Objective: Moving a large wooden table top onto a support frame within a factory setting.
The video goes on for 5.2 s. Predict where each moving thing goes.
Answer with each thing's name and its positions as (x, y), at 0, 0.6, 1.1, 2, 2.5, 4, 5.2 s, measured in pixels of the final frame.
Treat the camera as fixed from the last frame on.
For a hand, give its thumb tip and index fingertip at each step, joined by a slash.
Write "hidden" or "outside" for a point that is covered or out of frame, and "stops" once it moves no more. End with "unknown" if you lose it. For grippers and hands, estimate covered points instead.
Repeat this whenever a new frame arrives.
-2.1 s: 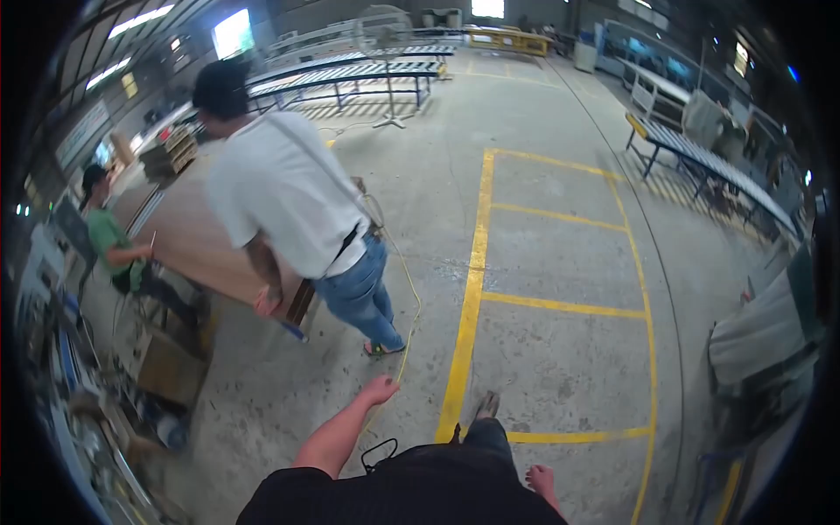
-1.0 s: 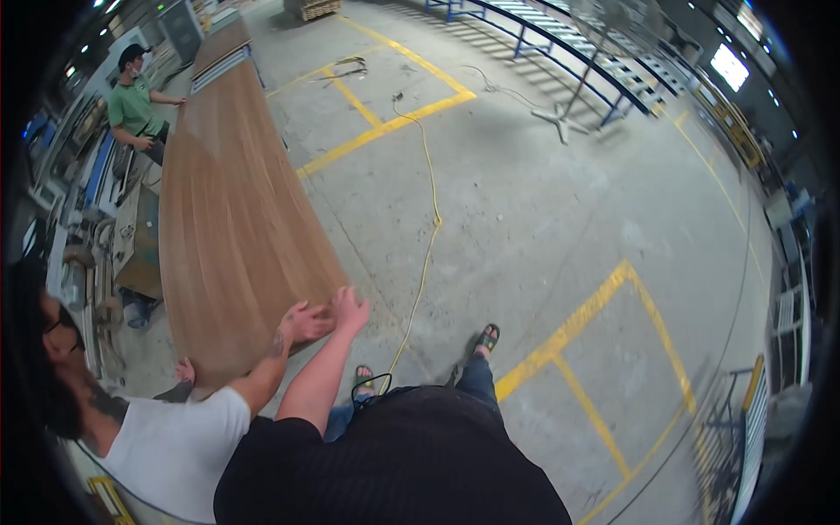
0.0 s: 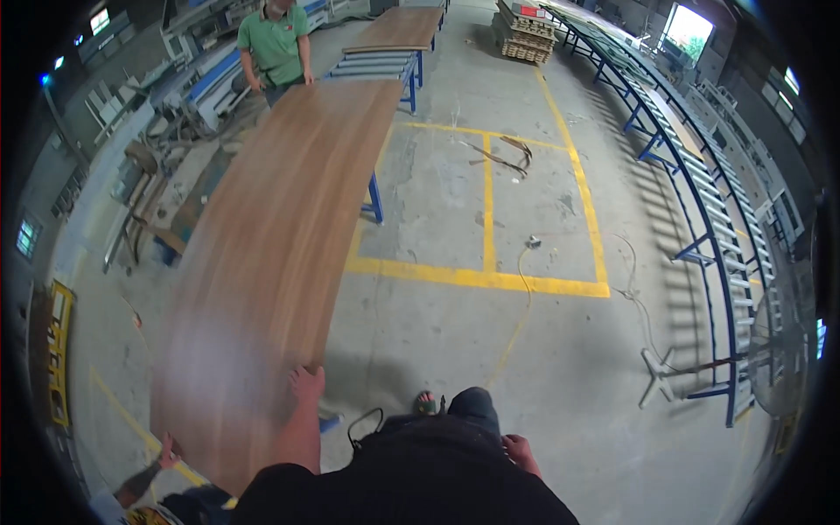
large wooden table top: (269, 236) (269, 236) (269, 236) (269, 236) (329, 99) (311, 149) (326, 150)
left hand: (319, 370)/(296, 367) (358, 215)/(340, 221) (375, 124)/(361, 128) (378, 95)/(391, 106) (380, 100)/(386, 111) (394, 109)/(399, 111) (446, 140)/(448, 153)
right hand: (502, 436)/(501, 437) (512, 205)/(515, 212) (443, 103)/(445, 106) (398, 84)/(394, 85) (361, 88)/(368, 91) (275, 109)/(272, 109) (334, 97)/(332, 96)

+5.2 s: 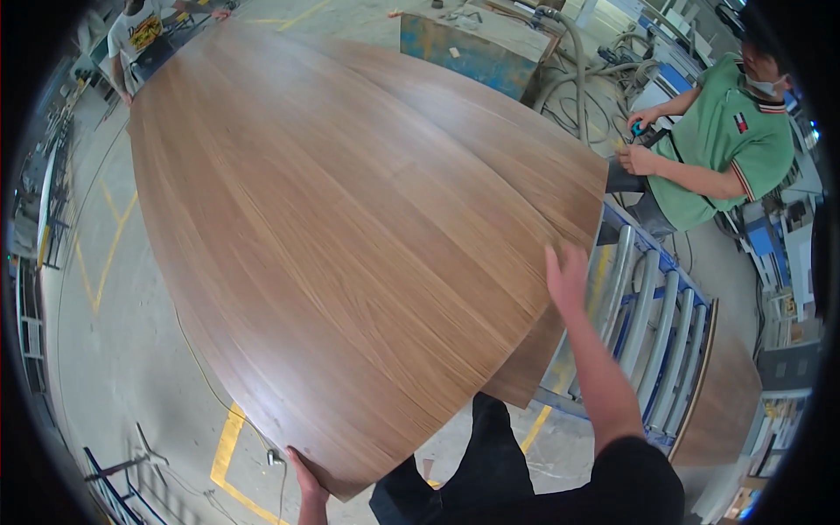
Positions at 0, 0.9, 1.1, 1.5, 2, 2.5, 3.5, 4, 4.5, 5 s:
large wooden table top: (308, 197) (235, 192) (260, 187) (224, 199) (204, 211) (199, 201) (207, 220) (203, 262) (242, 299) (143, 239)
left hand: (289, 448)/(306, 441) (337, 494)/(346, 475) (336, 483)/(350, 450) (301, 504)/(307, 475) (266, 509)/(268, 478) (256, 482)/(266, 461) unknown
right hand: (551, 258)/(562, 256) (488, 364)/(467, 366) (482, 365)/(460, 366) (438, 403)/(418, 401) (413, 429)/(395, 421) (478, 366)/(465, 363) (454, 393)/(451, 389) (426, 410)/(426, 412) (412, 403)/(414, 405) (395, 409)/(384, 390)

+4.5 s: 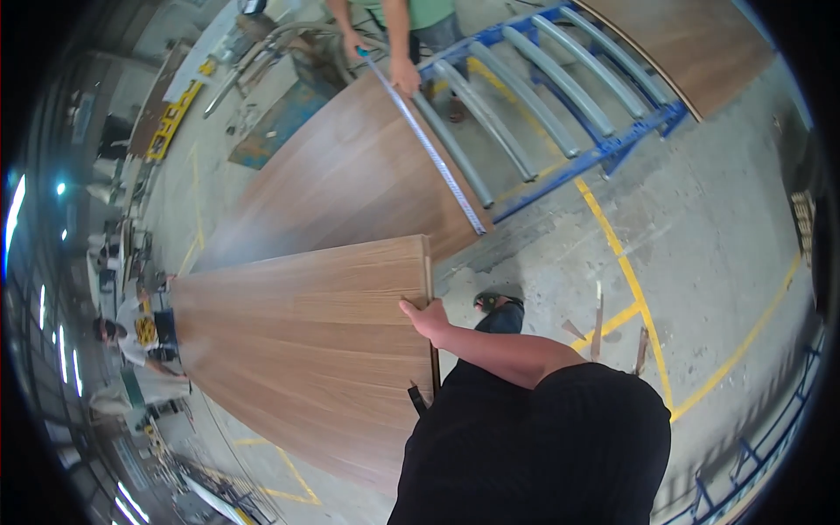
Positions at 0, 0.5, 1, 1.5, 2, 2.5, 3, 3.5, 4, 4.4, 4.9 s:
large wooden table top: (282, 341) (259, 383) (242, 401) (208, 399) (176, 389) (151, 343) (142, 295) (134, 254) (134, 218) (138, 203) (135, 201)
right hand: (398, 303)/(423, 304) (402, 316)/(408, 315) (338, 370)/(344, 350) (260, 386)/(267, 383) (224, 409)/(228, 400) (187, 383)/(192, 378) (165, 341)/(171, 340) (150, 296)/(157, 294) (140, 258)/(145, 256) (137, 244)/(142, 243) (135, 240)/(141, 239)

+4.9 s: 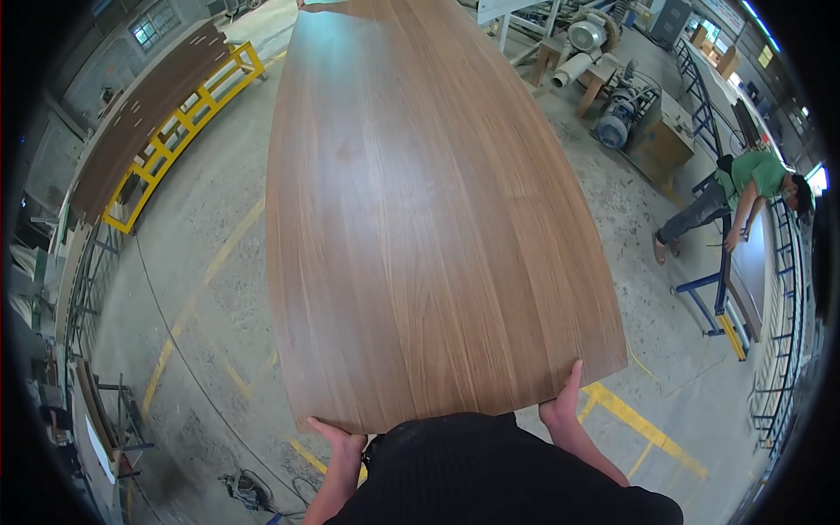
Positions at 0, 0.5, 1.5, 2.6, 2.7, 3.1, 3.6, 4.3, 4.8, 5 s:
large wooden table top: (407, 171) (408, 140) (319, 80) (274, 35) (278, 32) (293, 13) outside outside outside outside
left hand: (307, 419)/(335, 398) (283, 386)/(313, 367) (184, 232)/(211, 235) (186, 116)/(202, 119) (191, 108)/(206, 112) (212, 83)/(227, 86) (241, 58)/(256, 62) (281, 25)/(294, 31) (306, 10)/(318, 17) (315, 5)/(328, 11)
right hand: (582, 364)/(564, 358) (556, 361)/(539, 352) (369, 274)/(375, 271) (241, 147)/(255, 153) (243, 136)/(257, 143) (263, 104)/(275, 111) (297, 70)/(307, 78) (346, 31)/(353, 41) (374, 12)/(378, 22) (383, 10)/(388, 20)

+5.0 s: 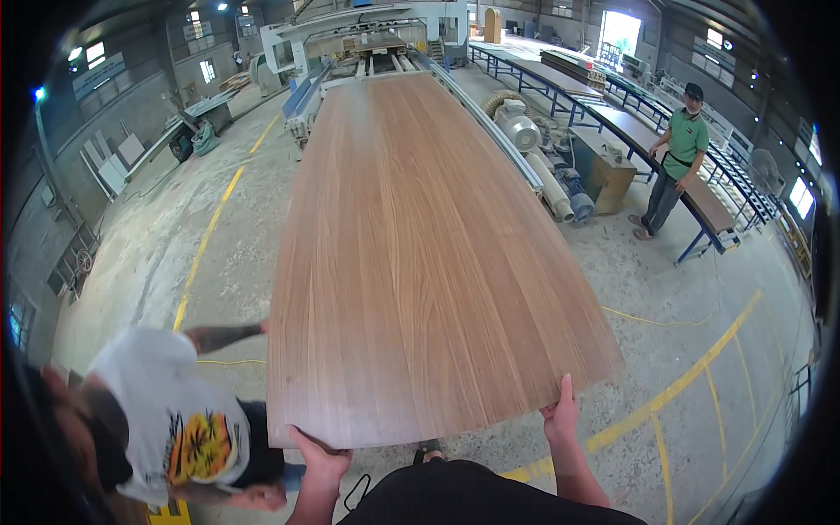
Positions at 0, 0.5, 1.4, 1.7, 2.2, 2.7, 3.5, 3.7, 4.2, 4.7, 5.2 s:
large wooden table top: (409, 217) (402, 194) (409, 185) (404, 183) (412, 154) (431, 147) (435, 139) (435, 137) (434, 130) (426, 128) (418, 127)
left hand: (288, 425)/(318, 411) (278, 366)/(307, 361) (286, 313)/(318, 306) (292, 311)/(334, 322) (278, 256)/(269, 271) (298, 237)/(290, 260) (309, 227)/(300, 244) (317, 220)/(306, 237) (324, 216)/(304, 222) (331, 215)/(311, 215) (329, 218)/(311, 217)
right hand: (569, 377)/(558, 377) (540, 331)/(531, 334) (511, 299)/(505, 306) (509, 286)/(502, 295) (489, 248)/(500, 237) (503, 227)/(505, 224) (506, 218)/(507, 216) (509, 216)/(509, 213) (509, 206)/(509, 204) (505, 202)/(507, 200) (498, 192)/(504, 186)

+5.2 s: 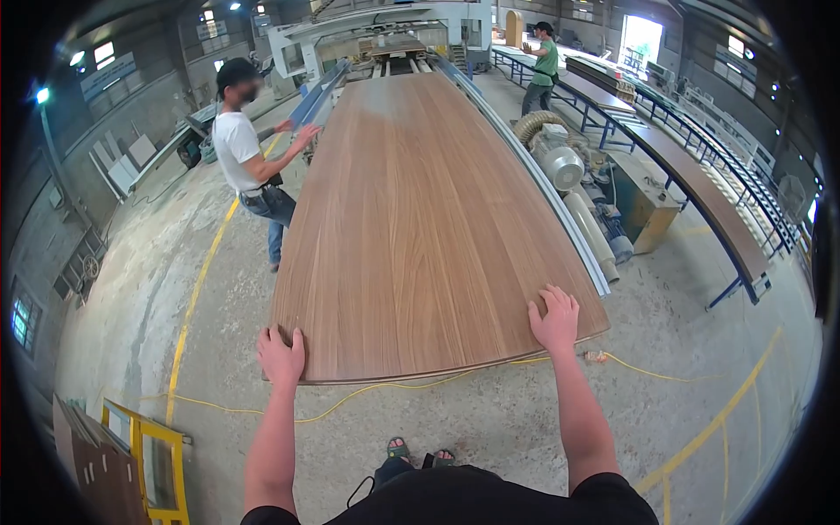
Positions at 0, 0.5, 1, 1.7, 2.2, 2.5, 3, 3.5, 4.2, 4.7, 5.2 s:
large wooden table top: (420, 199) (424, 200) (422, 200) (420, 202) (430, 201) (434, 198) (421, 201) (426, 206) (426, 210) (409, 214) (388, 217)
left hand: (295, 333)/(274, 327) (296, 333)/(274, 327) (294, 333)/(273, 326) (286, 339)/(266, 334) (272, 358)/(258, 370) (280, 355)/(262, 369) (286, 355)/(263, 364) (286, 355)/(260, 354) stops
right hand: (535, 305)/(543, 295) (538, 305)/(545, 298) (537, 309)/(543, 302) (546, 335)/(546, 332) (545, 364)/(546, 357) (551, 355)/(548, 350) (556, 354)/(553, 348) (559, 354)/(555, 348) (557, 355)/(555, 348) (419, 197)/(426, 165) (421, 264)/(433, 241)

